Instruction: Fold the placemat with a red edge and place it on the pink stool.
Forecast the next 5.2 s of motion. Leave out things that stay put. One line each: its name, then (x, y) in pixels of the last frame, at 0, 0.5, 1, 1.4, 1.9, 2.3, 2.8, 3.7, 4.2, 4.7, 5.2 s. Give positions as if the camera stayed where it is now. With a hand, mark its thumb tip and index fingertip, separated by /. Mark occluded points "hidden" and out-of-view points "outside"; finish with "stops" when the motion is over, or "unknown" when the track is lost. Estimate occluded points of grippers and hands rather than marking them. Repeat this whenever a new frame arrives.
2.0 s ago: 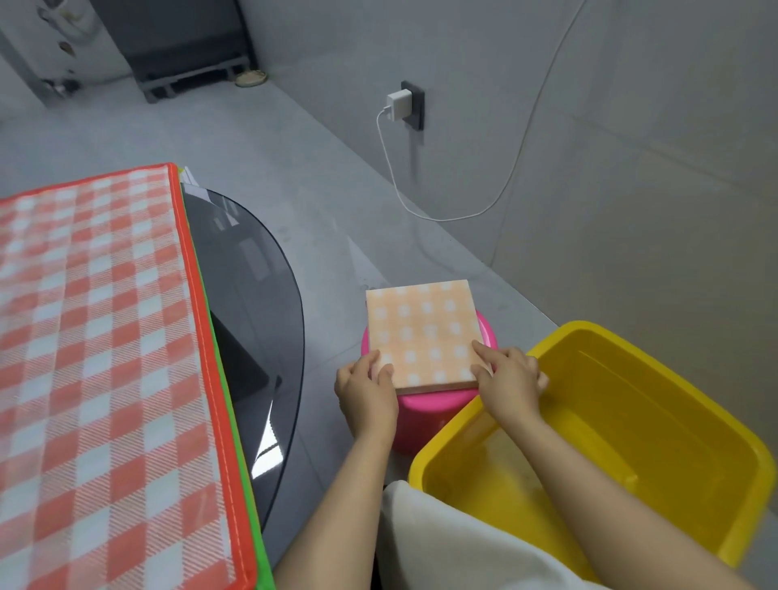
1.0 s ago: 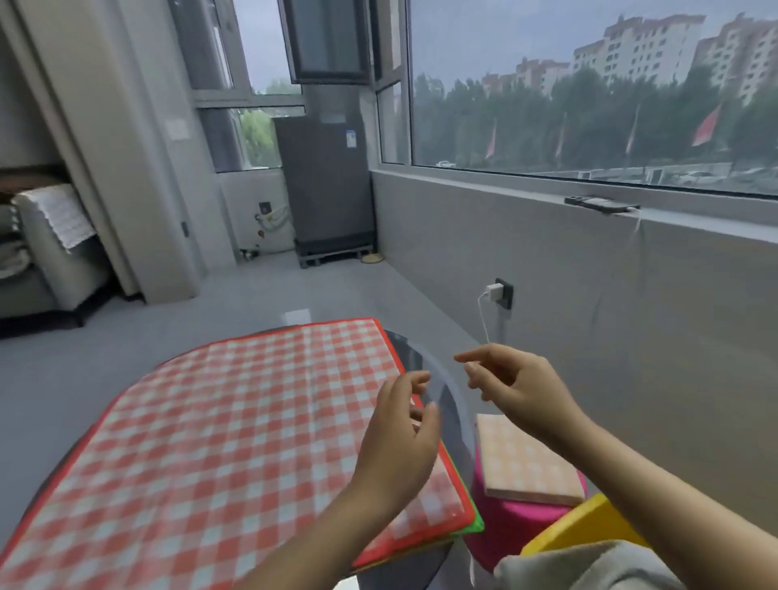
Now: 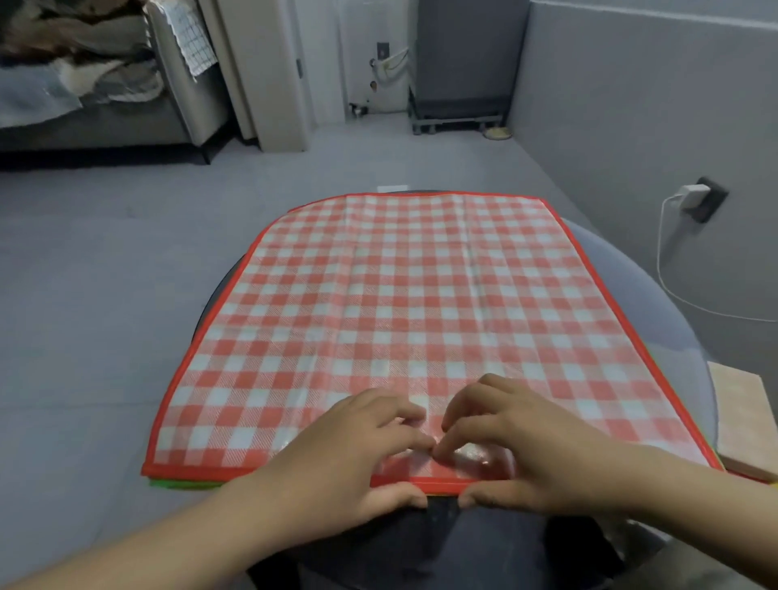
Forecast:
red-edged checkered placemat: (413, 316) (414, 311) (417, 308) (433, 334) (433, 325) (428, 315) (422, 312) stops
left hand: (436, 503)/(447, 440) (423, 473)/(436, 447) (402, 346)/(391, 367) (404, 265)/(398, 277) (427, 305)/(430, 286) (446, 362)/(448, 310) (446, 362)/(445, 311) (408, 352)/(414, 309) (294, 339)/(292, 299) (340, 280)/(340, 261) (372, 216)/(374, 216)
right hand: (449, 506)/(427, 454) (446, 453)/(439, 449) (479, 342)/(470, 337) (473, 269)/(471, 272) (452, 293)/(455, 293) (452, 291)/(450, 286) (504, 345)/(496, 299) (448, 327)/(439, 292) (445, 330)/(438, 292) (446, 279)/(440, 260) (457, 224)/(459, 222)

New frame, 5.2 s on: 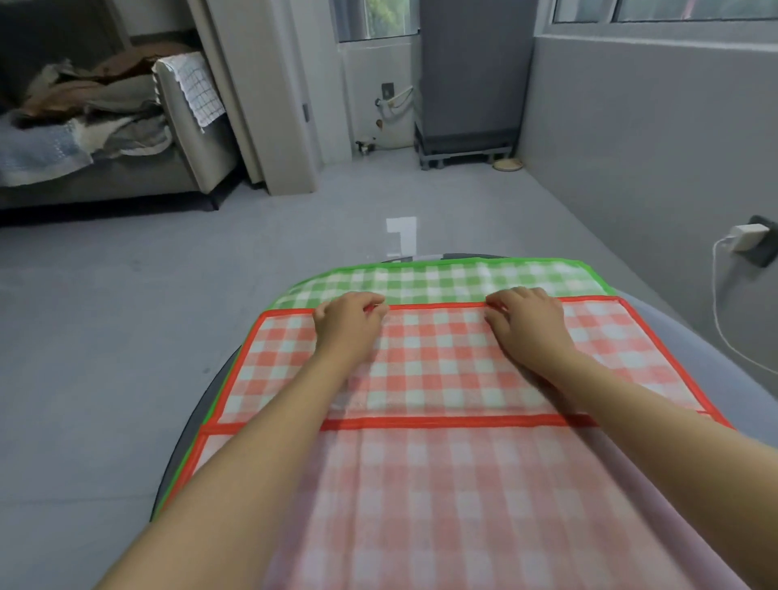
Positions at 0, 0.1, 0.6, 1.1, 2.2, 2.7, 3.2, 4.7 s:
red-edged checkered placemat: (444, 432) (445, 431) (457, 445) outside (460, 549) (484, 534) (491, 532) (461, 518)
left hand: (384, 299)/(387, 297) (391, 303)/(387, 300) (387, 281)/(386, 287) (367, 415)/(360, 422) outside (458, 535)/(464, 490) (491, 502)/(482, 427) (443, 494)/(438, 424)
right hand: (488, 306)/(489, 300) (487, 301)/(492, 294) (504, 275)/(508, 281) (603, 411)/(630, 423) outside outside outside (509, 503)/(500, 422)

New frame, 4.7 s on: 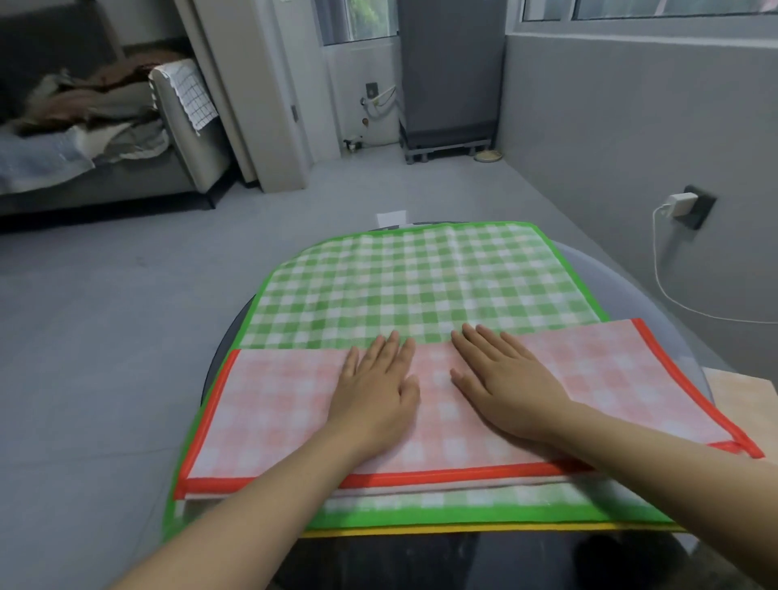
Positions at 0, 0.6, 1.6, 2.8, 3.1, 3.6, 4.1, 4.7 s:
red-edged checkered placemat: (438, 408) (438, 408) (455, 384) (533, 412) (524, 414) (531, 392) (535, 390) (540, 392)
left hand: (411, 368)/(409, 328) (309, 376)/(304, 339) (260, 301)/(259, 308) (488, 334)/(481, 351) (478, 353)/(477, 347) (483, 366)/(474, 360) (501, 389)/(484, 344) (501, 394)/(488, 339)
right hand: (453, 363)/(453, 323) (427, 365)/(411, 327) (352, 472)/(356, 362) (490, 418)/(507, 378) (500, 413)/(504, 376) (559, 353)/(539, 330) (560, 357)/(538, 339) (561, 402)/(554, 348)

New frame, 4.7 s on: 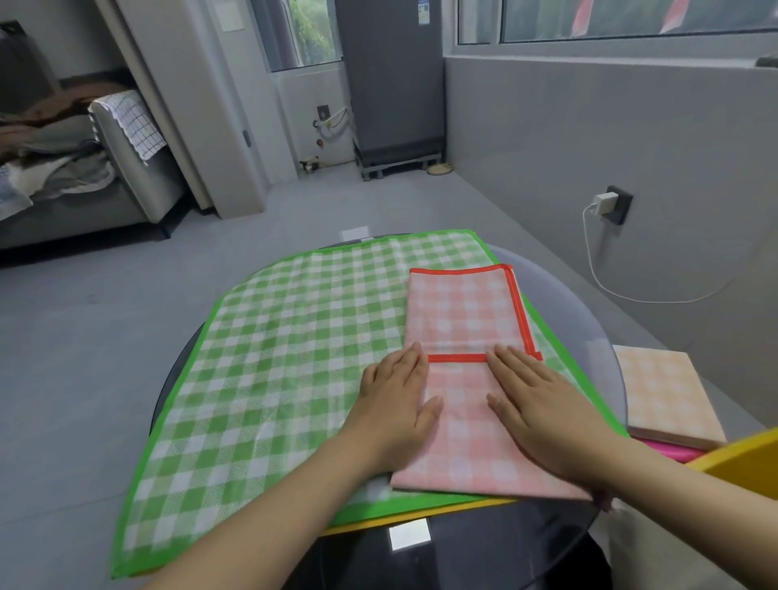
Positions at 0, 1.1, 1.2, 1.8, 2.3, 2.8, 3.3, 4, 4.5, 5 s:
red-edged checkered placemat: (472, 383) (473, 381) (476, 376) (476, 368) (490, 414) (490, 418) (488, 418) (488, 417) (587, 318) (737, 260)
left hand: (439, 390)/(426, 340) (419, 330)/(409, 336) (416, 328)/(409, 333) (387, 312)/(406, 337) (404, 329)/(418, 344) (452, 360)/(442, 343) (456, 384)/(442, 341) (422, 362)/(409, 353) (513, 232)/(507, 254) (669, 256)/(652, 241)
right hand: (485, 389)/(485, 342) (521, 337)/(529, 337) (523, 331)/(532, 332) (542, 301)/(532, 331) (523, 328)/(526, 344) (502, 355)/(507, 339) (507, 375)/(518, 333) (535, 353)/(545, 364) (675, 229)/(672, 260) outside

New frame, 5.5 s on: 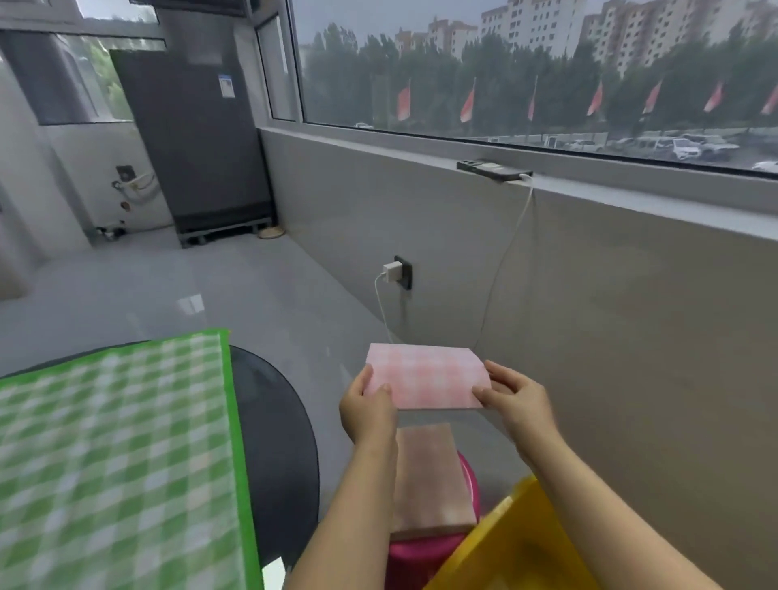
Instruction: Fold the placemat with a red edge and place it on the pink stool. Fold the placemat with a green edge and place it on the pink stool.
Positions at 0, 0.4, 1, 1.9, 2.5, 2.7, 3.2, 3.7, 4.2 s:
red-edged checkered placemat: (427, 377) (413, 466) (413, 474) stops
green-edged checkered placemat: (115, 468) (115, 468) (115, 468) (115, 468) (115, 468) (115, 468) (115, 468) (115, 468) (93, 495)
left hand: (381, 389)/(367, 365) (378, 498)/(370, 471) (376, 505)/(369, 480) (415, 459)/(406, 438) (28, 553)/(85, 499) outside outside outside outside
right hand: (476, 392)/(482, 365) (458, 484)/(458, 463) (457, 493)/(454, 472) (454, 464)/(448, 444) (150, 521)/(122, 490) outside outside outside outside

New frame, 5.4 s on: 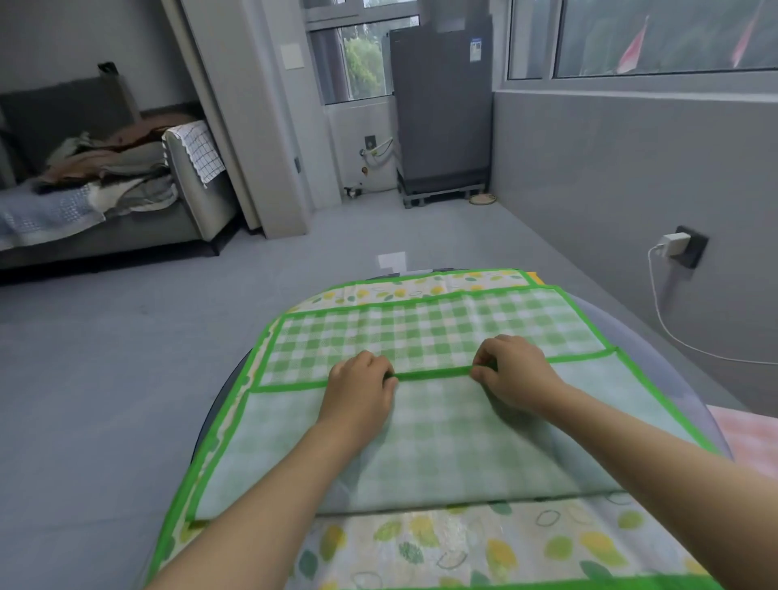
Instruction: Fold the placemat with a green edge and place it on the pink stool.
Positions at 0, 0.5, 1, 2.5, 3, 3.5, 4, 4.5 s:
green-edged checkered placemat: (432, 395) (438, 396) (431, 394) (431, 394) (431, 394) (421, 397) (437, 400) (450, 455)
left hand: (394, 369)/(391, 368) (451, 425)/(437, 381) (450, 427)/(437, 381) (345, 397)/(342, 367) (384, 297)/(384, 290) (384, 290)/(383, 295) (369, 292)/(359, 291) (377, 450)/(369, 455)
right hand: (468, 363)/(474, 362) (470, 373)/(470, 362) (511, 425)/(497, 371) (449, 385)/(442, 358) (459, 293)/(458, 285) (458, 281)/(461, 281) (476, 263)/(487, 256) (519, 436)/(538, 433)

